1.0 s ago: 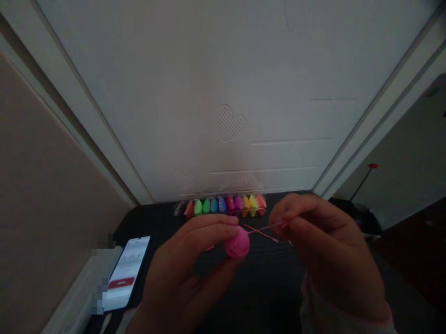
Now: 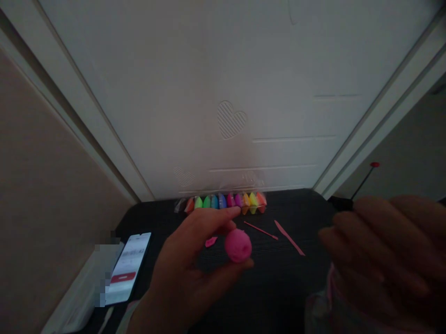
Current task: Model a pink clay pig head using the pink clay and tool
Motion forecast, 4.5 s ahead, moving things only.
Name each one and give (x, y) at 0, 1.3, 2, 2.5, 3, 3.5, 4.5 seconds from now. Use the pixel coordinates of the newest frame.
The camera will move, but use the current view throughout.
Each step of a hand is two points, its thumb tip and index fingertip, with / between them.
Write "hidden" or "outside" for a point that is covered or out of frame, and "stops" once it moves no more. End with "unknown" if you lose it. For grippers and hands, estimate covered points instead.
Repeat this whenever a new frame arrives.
pink clay ball: (238, 246) (240, 253) (234, 247) (229, 245) stops
small pinch of pink clay: hidden (335, 227) (255, 224) (243, 231) (244, 230) (242, 236) (233, 248)
flat pink clay scrap: (210, 241) (210, 241) hidden hidden hidden (215, 240) (227, 247)
left hand: (241, 258)/(240, 218) (251, 271)/(240, 244) (237, 254)/(237, 242) (231, 253)/(229, 241) (232, 254)/(231, 235) (216, 244)/(219, 236) (230, 250)/(227, 247)

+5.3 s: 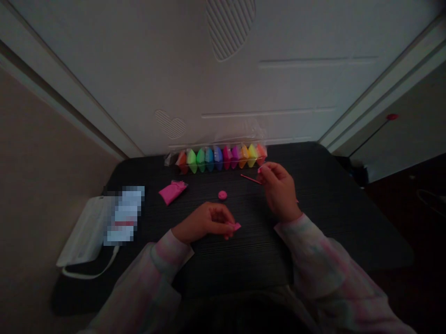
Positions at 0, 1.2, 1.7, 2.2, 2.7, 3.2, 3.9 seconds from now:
small pinch of pink clay: (260, 171) (247, 182) (249, 184) (245, 184) stops
flat pink clay scrap: (236, 226) (209, 191) stops
left hand: (234, 228)/(231, 224) (211, 193)/(211, 188) (212, 193)/(212, 189) (212, 192)/(212, 189) (211, 191)/(211, 189) (210, 190)/(209, 188) (207, 189)/(208, 187)
right hand: (257, 171)/(256, 173) (248, 176)/(244, 173) (250, 176)/(250, 182) (246, 181)/(247, 182) (244, 180)/(243, 175) (245, 182)/(249, 181) (242, 183)/(248, 169)

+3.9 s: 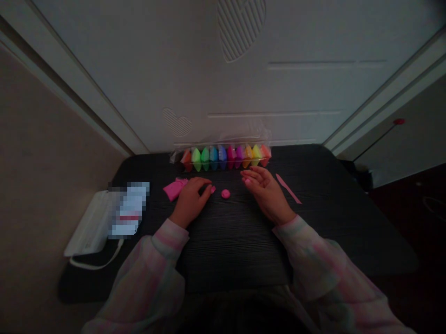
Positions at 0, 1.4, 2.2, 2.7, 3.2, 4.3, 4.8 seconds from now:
small pinch of pink clay: (247, 181) (259, 176) (256, 178) (253, 176) (248, 178) stops
left hand: (211, 187)/(211, 185) (210, 186)/(211, 184) (210, 186)/(211, 185) (210, 186)/(211, 185) (210, 186)/(211, 185) (231, 202)/(226, 188) (227, 198)/(227, 192)
right hand: (246, 182)/(253, 169) (259, 170)/(257, 179) (250, 177)/(257, 180) (253, 175)/(249, 170) (247, 179)/(246, 174) stops

